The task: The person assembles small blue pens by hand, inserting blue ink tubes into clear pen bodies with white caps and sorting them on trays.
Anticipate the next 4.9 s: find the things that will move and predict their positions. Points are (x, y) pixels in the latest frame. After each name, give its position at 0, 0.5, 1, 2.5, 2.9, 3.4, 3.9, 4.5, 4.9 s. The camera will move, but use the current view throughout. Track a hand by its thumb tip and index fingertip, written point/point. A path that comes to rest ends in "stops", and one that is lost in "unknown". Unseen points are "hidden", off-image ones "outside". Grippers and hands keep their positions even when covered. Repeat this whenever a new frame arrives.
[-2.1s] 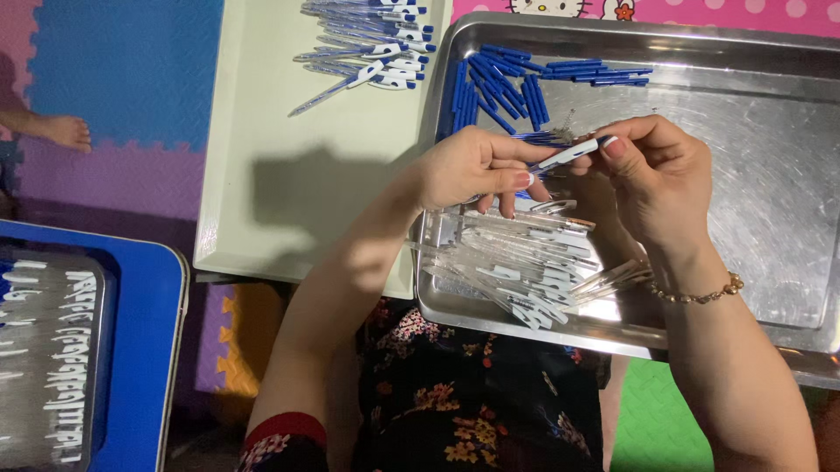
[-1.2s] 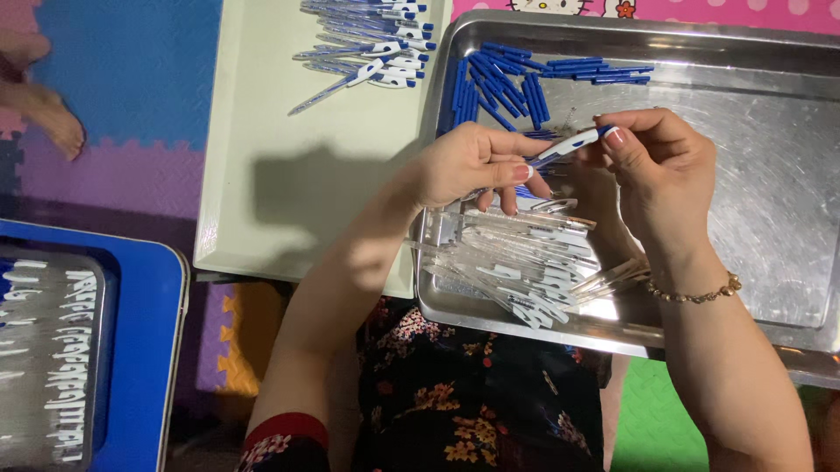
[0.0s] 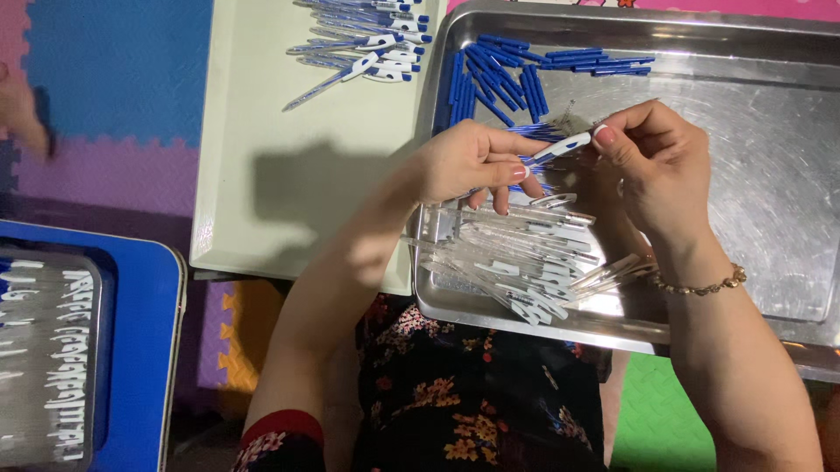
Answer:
clear pen with white clip and blue top: (528, 164) (530, 159) (521, 165) (366, 76) (364, 94) (361, 120) stops
thin blue ink tube: hidden hidden hidden hidden hidden hidden hidden (588, 125) (741, 42)
left hand: (524, 174)/(552, 148) (527, 169)/(554, 142) (531, 159)/(541, 163) (355, 84)/(382, 66) (376, 79)/(389, 32) (500, 134)/(496, 128) (504, 159)/(488, 156) (547, 153)/(534, 139) (534, 218)/(546, 201)
right hand: (595, 129)/(604, 136) (603, 120)/(609, 132) (586, 127)/(593, 135) (681, 81)/(686, 91) (641, 109)/(645, 110) (553, 173)/(555, 163) (551, 175)/(554, 162) (588, 141)/(594, 137) (679, 90)/(680, 82)

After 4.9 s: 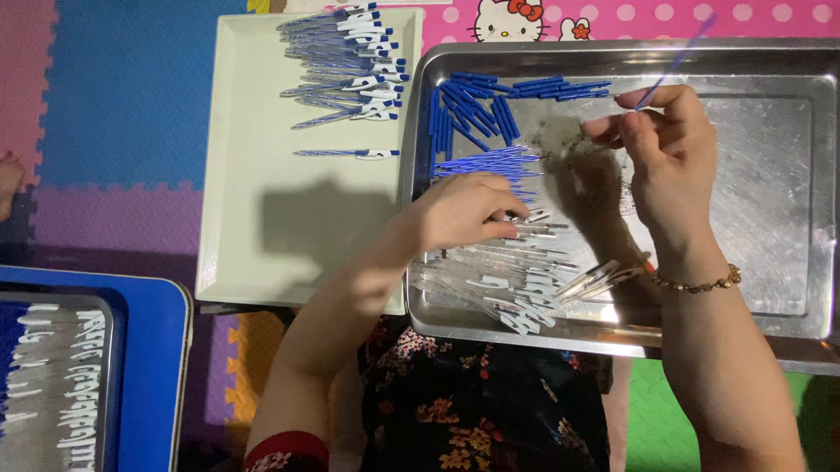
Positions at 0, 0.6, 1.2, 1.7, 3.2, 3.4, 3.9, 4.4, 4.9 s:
clear pen body with white clip: (514, 218) (506, 156) (501, 153) (507, 163) (502, 168) (505, 154) (474, 113) (477, 128) (488, 144)
thin blue ink tube: (673, 64) (568, 141) (562, 144) (651, 121) (624, 150) hidden hidden hidden hidden
short blue pen plunger: hidden hidden hidden hidden hidden hidden hidden (555, 118) (577, 123)
left hand: (516, 233)/(526, 217) (484, 173)/(499, 171) (484, 167)/(501, 157) (494, 173)/(508, 163) (498, 181)/(511, 163) (493, 178)/(506, 158) (471, 136)/(471, 108) (475, 143)/(481, 118) (483, 153)/(495, 132)
right hand: (626, 109)/(628, 101) (598, 173)/(602, 176) (563, 179)/(577, 166) (577, 135)/(586, 134) (603, 143)/(582, 76) (574, 150)/(582, 73) (507, 133)/(502, 114) (540, 144)/(560, 117) (564, 134)/(601, 87)

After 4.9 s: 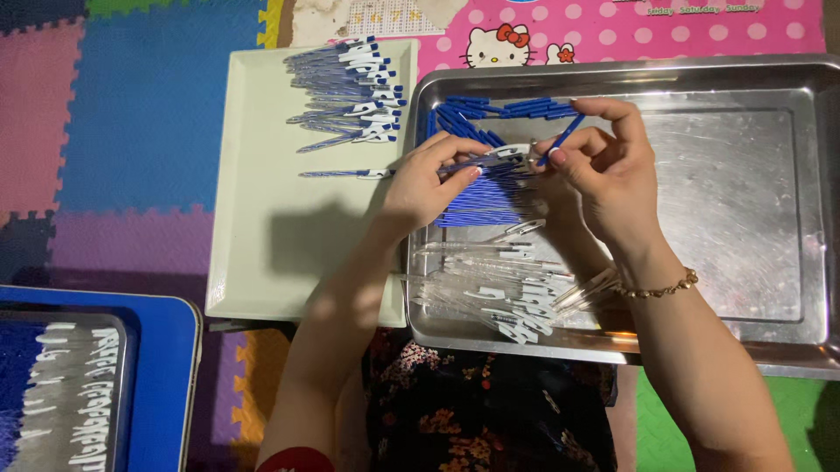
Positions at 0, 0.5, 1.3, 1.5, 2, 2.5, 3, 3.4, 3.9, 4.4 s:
clear pen body with white clip: (480, 161) (484, 164) (499, 161) stops
short blue pen plunger: (562, 139) (560, 137) (546, 139) (545, 141) hidden hidden hidden hidden hidden hidden
left hand: (476, 169)/(486, 149) (478, 173)/(489, 153) (483, 178)/(493, 158) (484, 178)/(495, 159) stops
right hand: (550, 150)/(582, 105) (555, 139)/(580, 115) (554, 137)/(565, 129) (550, 140)/(559, 134) (550, 141)/(560, 139) (559, 137)/(565, 135) (559, 138)/(569, 139) (560, 142)/(563, 139) (556, 141)/(555, 135) (557, 141)/(556, 135)

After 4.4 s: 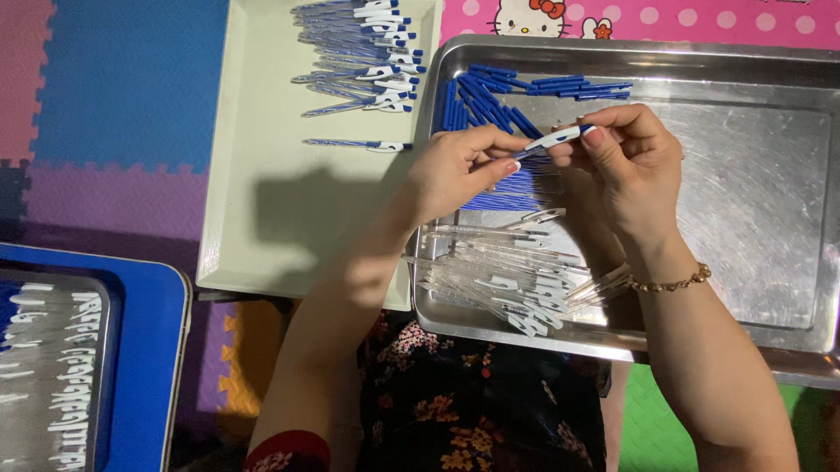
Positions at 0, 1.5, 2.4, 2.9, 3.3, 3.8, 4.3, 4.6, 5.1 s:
clear pen body with white clip: (529, 148) hidden (348, 118) stops
clear pen body with white clip: hidden hidden hidden hidden hidden (515, 208) (503, 132) (509, 145) (517, 151)
left hand: (512, 168)/(524, 146) (400, 79)/(394, 69) (490, 172)/(480, 167) (490, 164)/(478, 165) (485, 144)/(481, 139) (519, 183)/(524, 173) (497, 145)/(513, 122) (500, 154)/(519, 135) (509, 157)/(527, 139)
right hand: (594, 127)/(591, 120) (649, 90)/(620, 113) (548, 148)/(554, 143) (509, 165)/(513, 161) (539, 208)/(544, 199) (563, 219)/(555, 212) (583, 164)/(587, 151) (579, 170)/(591, 154) (575, 130)/(587, 116)

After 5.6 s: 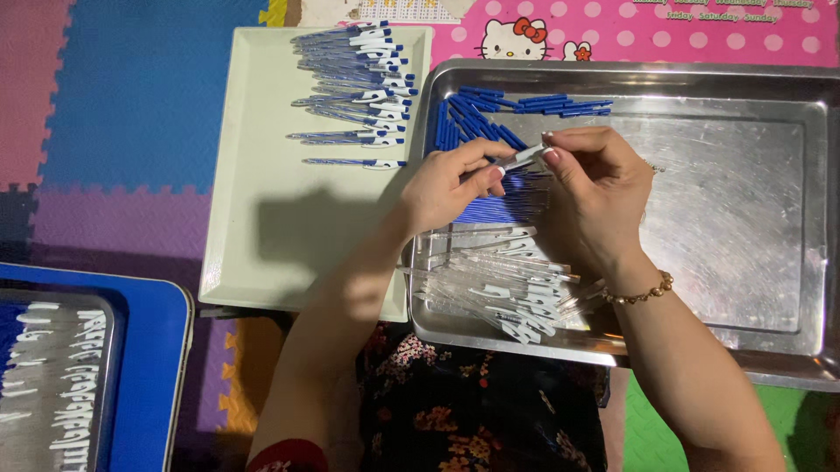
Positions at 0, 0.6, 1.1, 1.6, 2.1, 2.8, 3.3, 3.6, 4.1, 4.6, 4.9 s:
clear pen body with white clip: (504, 165) (468, 123) (451, 112) (476, 136) (501, 172) (503, 175) (499, 161) (494, 157) (479, 138) (497, 159) (502, 168)
thin blue ink tube: hidden hidden hidden (574, 126) (616, 115) (613, 116) hidden hidden hidden hidden hidden
left hand: (499, 172)/(513, 156) (457, 128)/(475, 111) (447, 121)/(458, 100) (468, 147)/(486, 128) (488, 175)/(510, 164) (494, 177)/(519, 175) (485, 164)/(510, 155) (482, 160)/(509, 149) (468, 142)/(491, 122) (485, 166)/(508, 152) (489, 174)/(516, 163)
right hand: (546, 147)/(558, 139) (496, 176)/(499, 176) (496, 182)/(508, 184) (548, 156)/(607, 90) (584, 129)/(684, 70) (576, 127)/(679, 73) (546, 149)/(545, 125) (550, 147)/(550, 105) (523, 154)/(514, 131) (569, 141)/(603, 94) (576, 135)/(604, 107)

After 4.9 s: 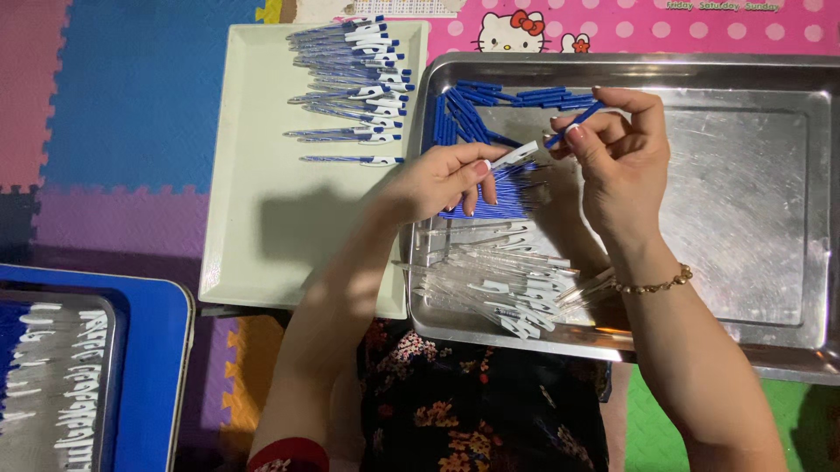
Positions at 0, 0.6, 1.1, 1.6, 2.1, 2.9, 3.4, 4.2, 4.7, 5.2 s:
short blue pen plunger: (574, 123) (563, 130) (551, 135) hidden hidden hidden hidden hidden hidden hidden
left hand: (486, 168)/(513, 157) (486, 165)/(513, 156) (485, 166)/(512, 156) (487, 164)/(512, 150) (490, 173)/(516, 151) (492, 173)/(519, 156) (492, 169)/(508, 157) (373, 107)/(373, 76) (461, 143)/(462, 139) (470, 150)/(471, 139)
right hand: (573, 127)/(601, 99) (564, 129)/(586, 106) (560, 131)/(569, 118) (545, 132)/(554, 125) (549, 131)/(549, 128) (546, 134)/(546, 131) (539, 140)/(539, 133) (622, 103)/(619, 100) (504, 173)/(515, 175) (547, 164)/(550, 161)

